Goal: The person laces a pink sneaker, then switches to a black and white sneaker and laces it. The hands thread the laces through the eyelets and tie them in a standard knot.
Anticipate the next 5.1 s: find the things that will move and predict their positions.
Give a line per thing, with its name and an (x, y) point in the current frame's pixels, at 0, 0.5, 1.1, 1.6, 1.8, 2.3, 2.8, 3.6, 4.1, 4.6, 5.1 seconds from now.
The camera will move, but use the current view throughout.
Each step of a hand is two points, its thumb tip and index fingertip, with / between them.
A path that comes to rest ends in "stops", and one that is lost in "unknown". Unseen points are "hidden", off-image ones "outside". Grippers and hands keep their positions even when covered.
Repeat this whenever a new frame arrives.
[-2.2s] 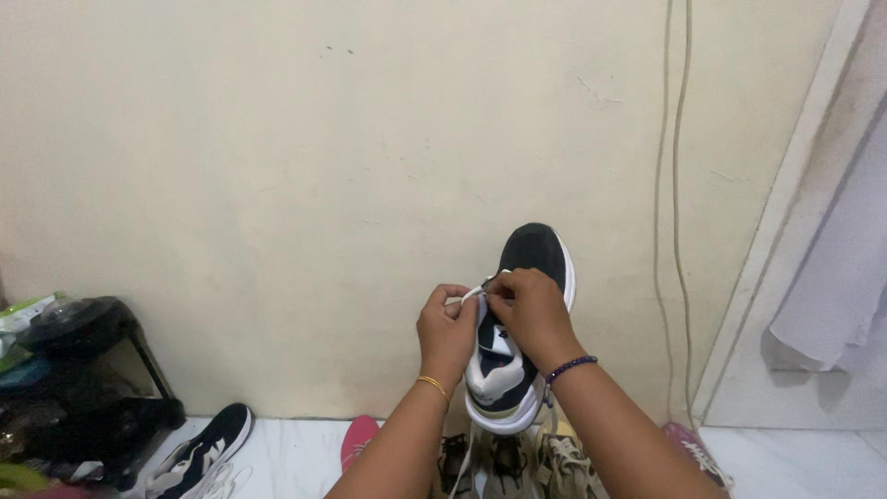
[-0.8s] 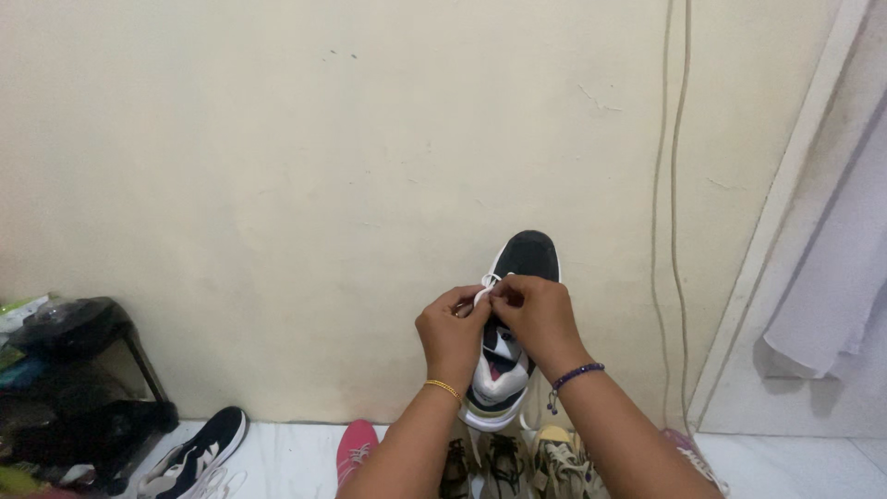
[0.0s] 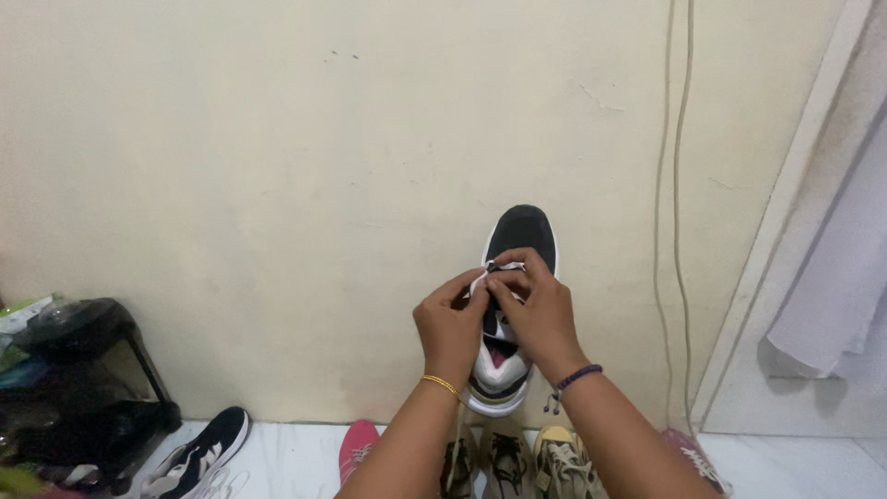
black and white sneaker: (509, 310) (521, 330) (589, 287) (552, 289) (534, 300) (480, 315) (479, 304) (513, 340) (483, 348) stops
white shoelace: (491, 274) (516, 289) (448, 302) (544, 281) (529, 279) (474, 297) (461, 293) (433, 317) (486, 303) (482, 298) (478, 296)
left hand: (484, 283)/(481, 270) (504, 297)/(501, 287) (225, 347)/(220, 345) (440, 286)/(435, 273) (501, 285)/(504, 275) (435, 287)/(439, 292) (446, 292)/(454, 304) (258, 204)/(276, 198) (488, 312)/(487, 305) (488, 308)/(483, 312) (485, 311)/(480, 315)
right hand: (494, 283)/(501, 265) (539, 278)/(550, 283) (622, 252)/(626, 242) (581, 244)/(580, 232) (557, 243)/(564, 228) (483, 363)/(524, 258) (514, 284)/(514, 276) (545, 308)/(544, 307) (507, 307)/(507, 305) (503, 303)/(503, 302) (501, 307)/(499, 303)

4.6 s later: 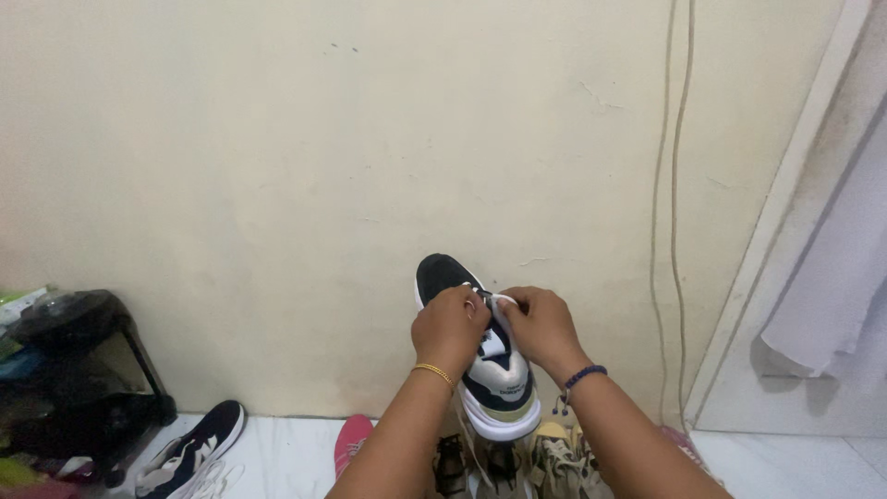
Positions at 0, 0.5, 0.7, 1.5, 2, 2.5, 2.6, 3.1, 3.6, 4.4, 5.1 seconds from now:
black and white sneaker: (481, 347) (479, 345) (475, 351) (475, 351) (477, 356) (477, 295) (474, 295) (454, 299) (464, 371) (515, 346) (507, 342)
white shoelace: (478, 295) (474, 293) (477, 299) (480, 301) (482, 315) (483, 270) (479, 272) (491, 273) (582, 321) (478, 304) (492, 302)
left hand: (484, 305)/(479, 309) (481, 308)/(476, 312) (479, 312)/(473, 313) (483, 302)/(479, 305) (489, 314)/(483, 312) (492, 308)/(434, 259) (486, 307)/(436, 257) (451, 303)/(404, 260) (433, 346)/(420, 343) (471, 310)/(477, 314) (488, 302)/(483, 301)
right hand: (500, 300)/(500, 300) (498, 304)/(495, 300) (492, 310)/(489, 301) (496, 310)/(489, 304) (499, 323)/(493, 317) (514, 284)/(509, 277) (510, 284)/(499, 280) (625, 236)/(614, 237) (841, 193)/(836, 190) (486, 305)/(486, 300) (500, 304)/(498, 295)

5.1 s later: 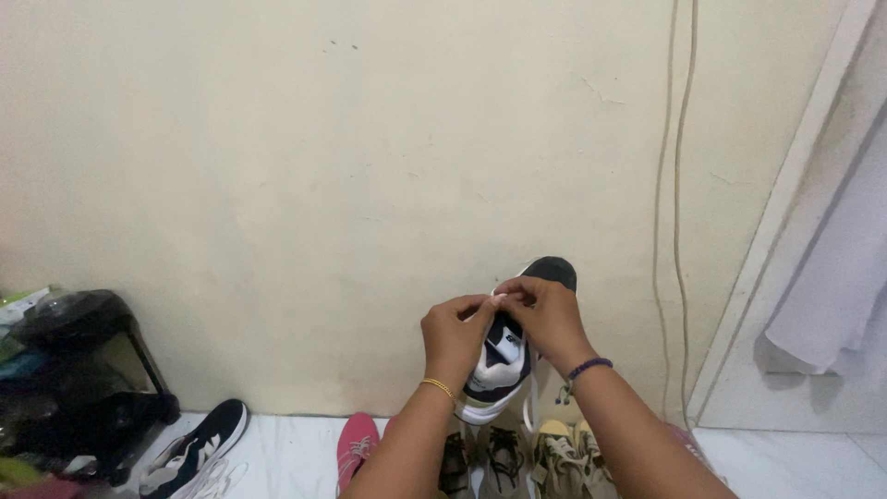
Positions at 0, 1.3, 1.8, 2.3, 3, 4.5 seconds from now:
black and white sneaker: (511, 340) (492, 308) (511, 330) (517, 329) (526, 320) (569, 277)
white shoelace: (496, 299) (499, 284) (497, 280) (500, 284) (503, 284) (542, 287)
left hand: (492, 299)/(487, 299) (490, 295)/(486, 287) (489, 287)/(487, 285) (494, 287)/(492, 279) (477, 278)/(476, 282) (337, 302)/(298, 281)
right hand: (504, 301)/(502, 292) (506, 295)/(498, 279) (503, 286)/(511, 270) (507, 284)/(508, 272) (528, 281)/(531, 242) (590, 240)/(587, 251)

